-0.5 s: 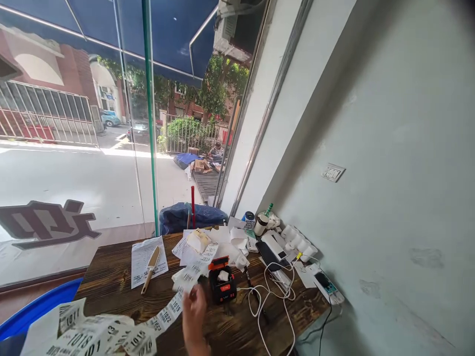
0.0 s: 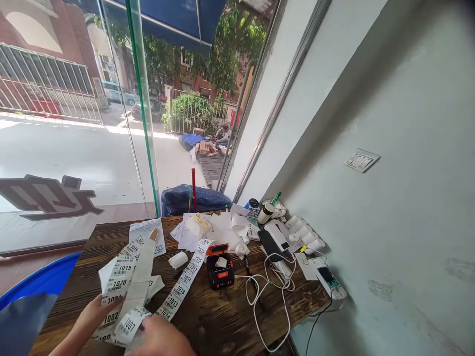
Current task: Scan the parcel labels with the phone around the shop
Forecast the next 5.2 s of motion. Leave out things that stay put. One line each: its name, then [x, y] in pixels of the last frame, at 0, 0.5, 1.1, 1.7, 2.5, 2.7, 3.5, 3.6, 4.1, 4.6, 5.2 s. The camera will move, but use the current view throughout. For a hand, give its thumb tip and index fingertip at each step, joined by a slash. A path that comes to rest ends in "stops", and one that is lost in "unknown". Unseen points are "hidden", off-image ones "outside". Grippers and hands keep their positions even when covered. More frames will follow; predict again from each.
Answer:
strip of printed number labels: [128, 302] [122, 301] [122, 292] stops
white label paper roll: [241, 249] [241, 249] [241, 249] [239, 268] [222, 277] [232, 278] [240, 272] [239, 271] [221, 265] stops
right hand: [126, 351]/[135, 329] [190, 257]/[190, 252] [225, 262]/[221, 260] [248, 261]/[242, 256] [226, 280]/[225, 266] [230, 275]/[235, 267] [240, 266]/[243, 263] [238, 264]/[241, 261] [225, 263]/[222, 256] [228, 262]/[223, 261] [229, 265]/[224, 266]

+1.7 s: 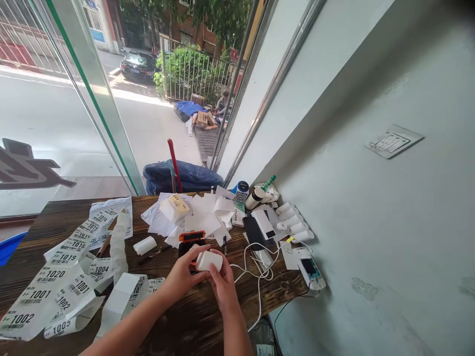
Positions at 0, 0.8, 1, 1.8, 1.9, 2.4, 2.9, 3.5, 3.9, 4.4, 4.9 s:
black and orange label printer: [190, 247] [190, 247] [190, 247] [190, 247] [190, 247] [190, 247] [190, 247] [190, 247] [193, 263] stops
white label paper roll: [210, 261] [191, 267] [204, 268] [216, 259] [215, 258] [196, 251] [195, 251] [195, 252] [195, 251] [194, 250] hidden
left hand: [209, 269]/[207, 247] [193, 253]/[190, 265] [199, 247]/[197, 261] [195, 250]/[196, 253] [191, 249]/[194, 250] [181, 254]/[186, 248] [185, 251]/[191, 244] [187, 253]/[193, 246] [187, 253]/[194, 245] [186, 253]/[193, 244] [183, 248]/[190, 238]
right hand: [213, 263]/[211, 252] [189, 277]/[191, 261] [195, 272]/[203, 262] [212, 258]/[218, 253] [211, 256]/[216, 250] [195, 254]/[192, 246] [200, 253]/[193, 252] [200, 256]/[194, 257] [199, 255]/[194, 257] [199, 254]/[194, 258] [200, 254]/[197, 254]

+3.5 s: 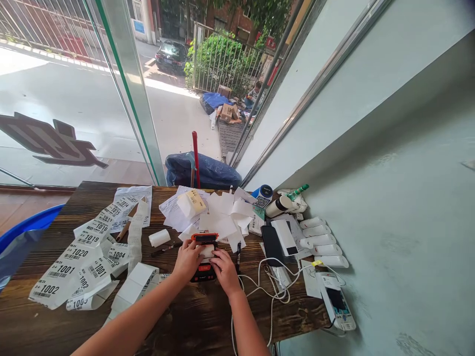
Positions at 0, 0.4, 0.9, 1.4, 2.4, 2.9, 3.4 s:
left hand: [199, 254]/[206, 247] [199, 254]/[207, 246] [199, 254]/[207, 246] [197, 249]/[205, 239] [118, 333]/[130, 311] outside/[74, 344] outside
right hand: [212, 261]/[206, 261] [212, 260]/[207, 261] [212, 258]/[207, 262] [213, 259]/[210, 258] [190, 327]/[187, 347] [161, 334]/[158, 327] [139, 341]/[151, 317]

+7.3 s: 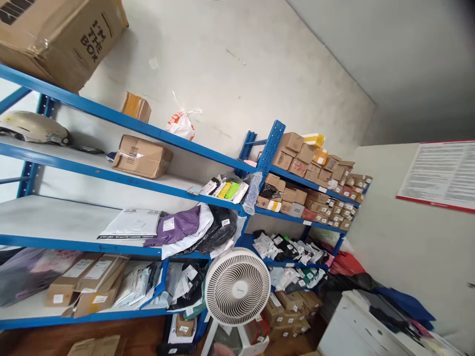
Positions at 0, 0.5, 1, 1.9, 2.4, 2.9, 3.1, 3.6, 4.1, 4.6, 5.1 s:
smartphone: [195, 189] [195, 189] [197, 194] [179, 230] [178, 230] [178, 231] [178, 231] [182, 237] [180, 235] [185, 229] [187, 232]
white mailer parcel with black edge: [131, 225] [131, 225] [131, 225] [131, 225] [131, 225] [131, 225] [131, 225] [131, 225] [134, 226] [160, 227] [160, 226]

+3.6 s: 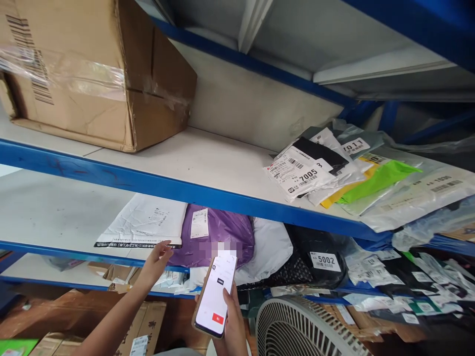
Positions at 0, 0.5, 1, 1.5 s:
smartphone: [215, 292] [210, 292] [221, 292] [226, 303]
white mailer parcel with black edge: [145, 222] [145, 221] [182, 231] [181, 231]
left hand: [171, 249]/[171, 242] [157, 245]/[169, 232] [189, 241]/[198, 231] [200, 235]/[204, 230]
right hand: [225, 286]/[227, 272] [216, 299]/[219, 268] [232, 301]/[227, 274] [250, 311]/[231, 283]

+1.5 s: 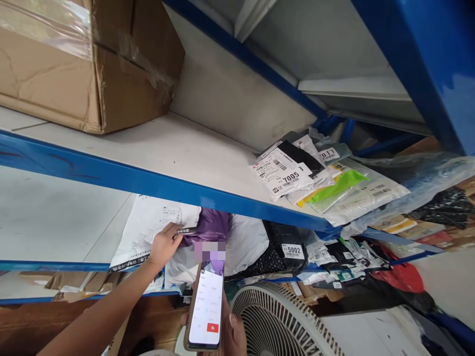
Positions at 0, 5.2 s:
smartphone: [207, 302] [182, 267]
white mailer parcel with black edge: [156, 228] [180, 228]
left hand: [179, 233]/[183, 227] [187, 223]/[185, 213]
right hand: [233, 307]/[212, 281] [180, 299]/[194, 255]

